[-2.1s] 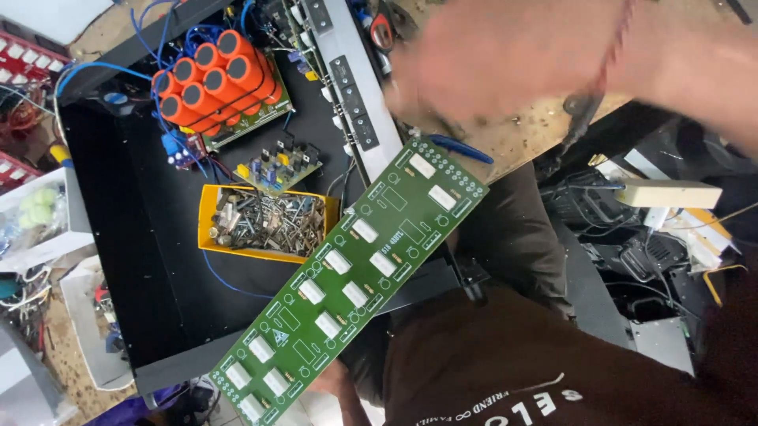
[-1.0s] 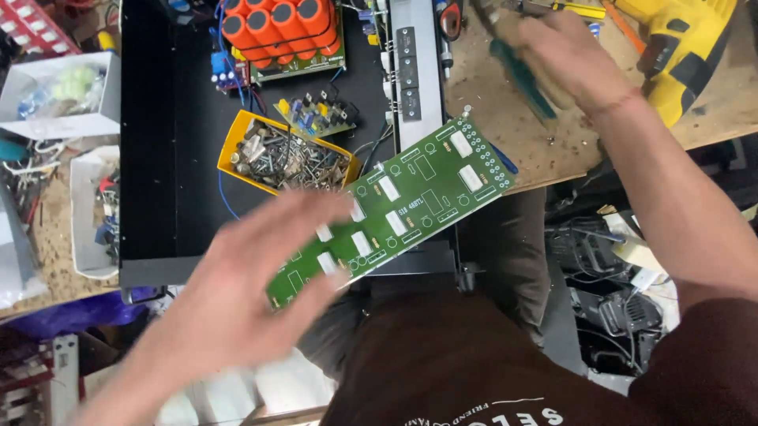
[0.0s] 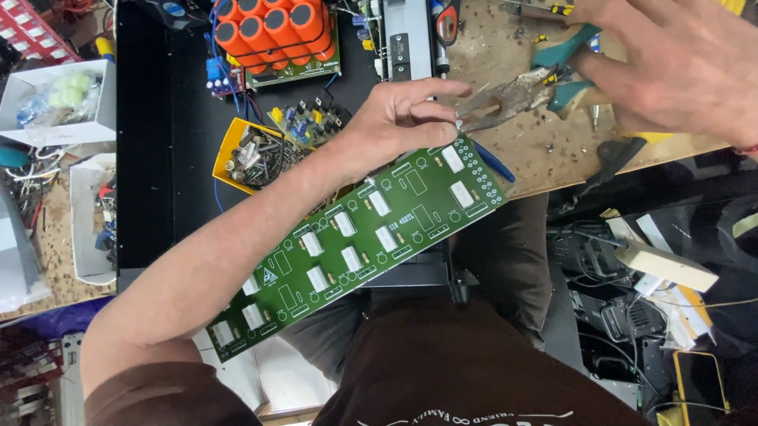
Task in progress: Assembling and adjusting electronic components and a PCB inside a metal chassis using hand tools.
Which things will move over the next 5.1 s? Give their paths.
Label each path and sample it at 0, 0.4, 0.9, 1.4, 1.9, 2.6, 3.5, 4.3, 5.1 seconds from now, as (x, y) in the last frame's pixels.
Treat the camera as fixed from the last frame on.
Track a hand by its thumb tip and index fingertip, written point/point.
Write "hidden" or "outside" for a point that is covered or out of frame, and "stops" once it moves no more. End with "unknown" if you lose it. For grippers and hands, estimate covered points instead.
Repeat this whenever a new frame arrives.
teal-handled pliers: (539, 89) (543, 95) (538, 135) (540, 101) (540, 109) (555, 70) (461, 50) (461, 50) (504, 71)
left hand: (452, 138)/(466, 89) (452, 136)/(461, 92) (447, 128)/(458, 91) (449, 130)/(459, 96) (448, 127)/(454, 94) (450, 125)/(457, 98) (450, 125)/(454, 108) (451, 122)/(442, 109) (449, 140)/(467, 112)
right hand: (617, 62)/(602, 54) (614, 94)/(600, 70) (608, 157)/(613, 160) (614, 100)/(596, 76) (590, 106)/(601, 94) (561, 122)/(565, 123) (473, 99)/(479, 116) (477, 105)/(477, 118) (508, 92)/(523, 91)

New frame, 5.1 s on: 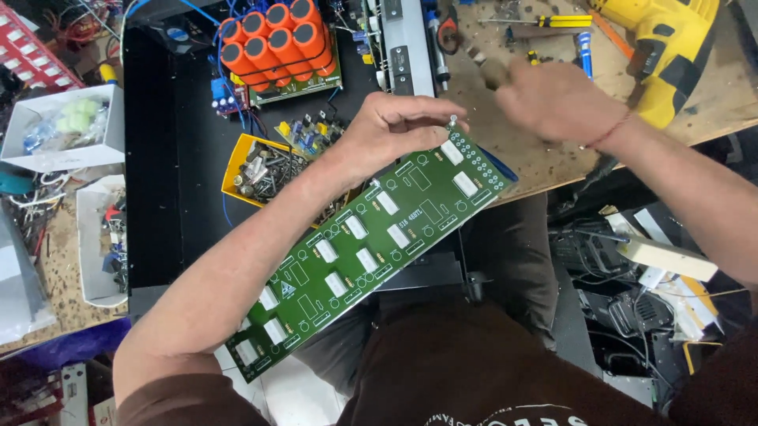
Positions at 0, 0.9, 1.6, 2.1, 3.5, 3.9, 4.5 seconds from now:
teal-handled pliers: (495, 73) (546, 68) (574, 39) (573, 39) hidden (535, 30) (489, 56)
left hand: (449, 138)/(465, 111) (450, 133)/(458, 115) (439, 121)/(450, 116) (434, 124)/(445, 117) (444, 120)/(454, 122) (457, 122)/(454, 80) (442, 103)/(476, 99)
right hand: (500, 93)/(513, 92) (603, 18)/(626, 42) (656, 19)/(689, 31) (639, 110)/(673, 114) unknown

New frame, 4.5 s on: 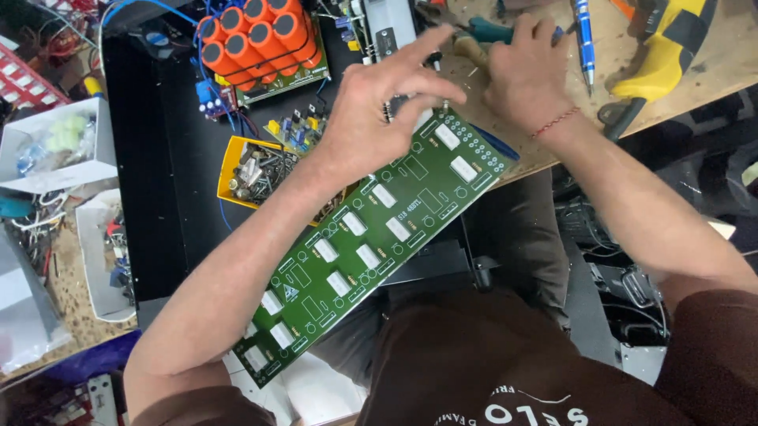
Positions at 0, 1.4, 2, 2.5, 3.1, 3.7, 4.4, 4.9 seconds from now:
long green circuit board: (360, 243) (365, 250) (369, 252) (374, 251) (364, 244) (377, 240) (381, 243) (379, 246)
teal-handled pliers: (476, 35) (460, 42) stops
left hand: (427, 93)/(462, 87) (438, 243)/(411, 140) (437, 241)/(412, 143) (441, 241)/(418, 142) (433, 239)/(412, 141) (439, 235)/(421, 138) (442, 240)/(426, 141) (442, 243)/(425, 141)
right hand: (490, 84)/(504, 70) (476, 101)/(489, 90) (480, 104)/(468, 96) (465, 107)/(504, 108) (464, 116)/(448, 106) (469, 103)/(456, 87) (490, 103)/(488, 116) (480, 115)/(528, 125)

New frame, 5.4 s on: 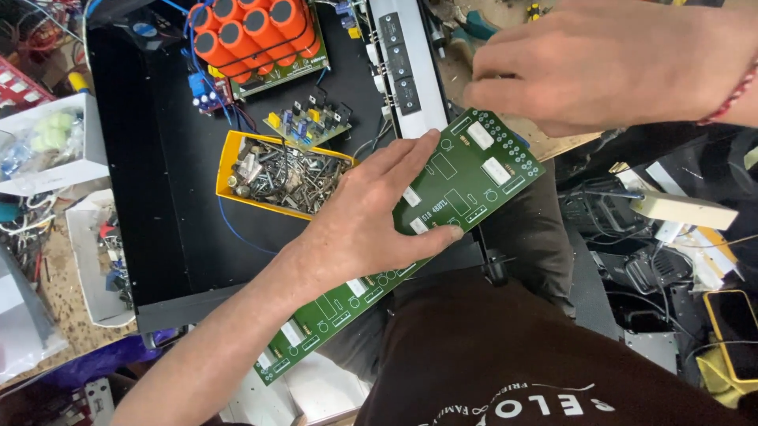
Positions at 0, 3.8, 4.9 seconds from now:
long green circuit board: (388, 243) (384, 227) (362, 249)
left hand: (455, 235)/(434, 131) (378, 298)/(333, 205) (368, 304)/(316, 223)
right hand: (532, 103)/(484, 92) outside/(533, 1) (374, 170)/(371, 175)

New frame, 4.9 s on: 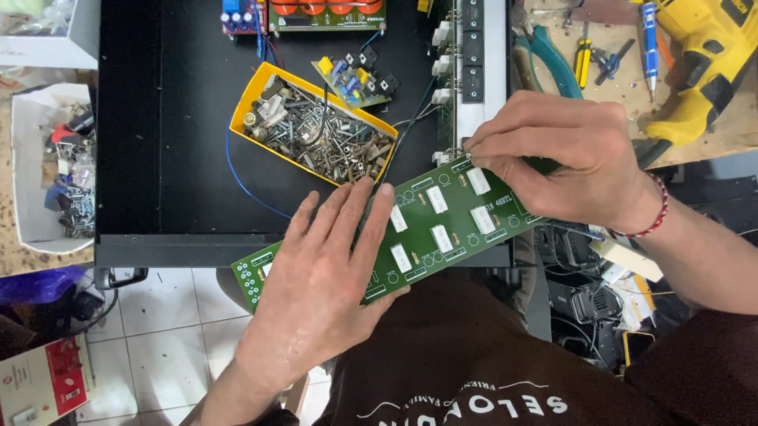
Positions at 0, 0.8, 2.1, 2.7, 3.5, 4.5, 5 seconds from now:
long green circuit board: (422, 231) (424, 227) (424, 227) (425, 227) (426, 229) (469, 222) (489, 218)
left hand: (404, 288)/(388, 191) (408, 287)/(391, 191) (410, 286)/(390, 189) (408, 287)/(390, 191) (411, 286)/(392, 192) (499, 160)/(493, 150) (476, 145)/(500, 161)
right hand: (474, 151)/(473, 156) (481, 148)/(473, 142) (484, 153)/(472, 146) (489, 144)/(472, 148) (463, 147)/(514, 147) (544, 150)/(561, 136) (562, 144)/(570, 136)

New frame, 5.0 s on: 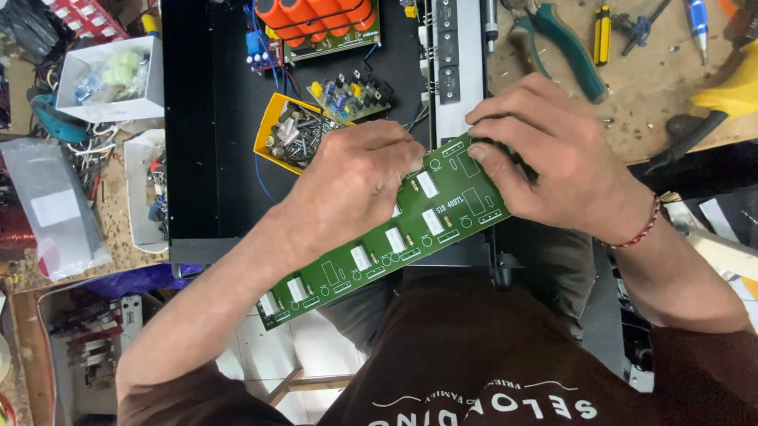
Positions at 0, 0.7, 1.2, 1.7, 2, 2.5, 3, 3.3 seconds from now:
long green circuit board: (405, 218) (401, 217) (399, 218) (397, 220) (395, 220) (375, 236) (368, 236) (361, 225)
left hand: (391, 151)/(418, 163) (416, 160)/(426, 166) (424, 169)/(420, 167) (440, 177)/(377, 173) (396, 164)/(328, 191) (357, 240)/(332, 208) (355, 234)/(331, 210) (345, 251)/(320, 176)
right hand: (468, 142)/(476, 134) (466, 143)/(472, 136) (464, 144)/(470, 137) (462, 144)/(465, 136) (457, 140)/(466, 130) (439, 133)/(456, 168) (460, 140)/(406, 118) (481, 116)/(444, 111)

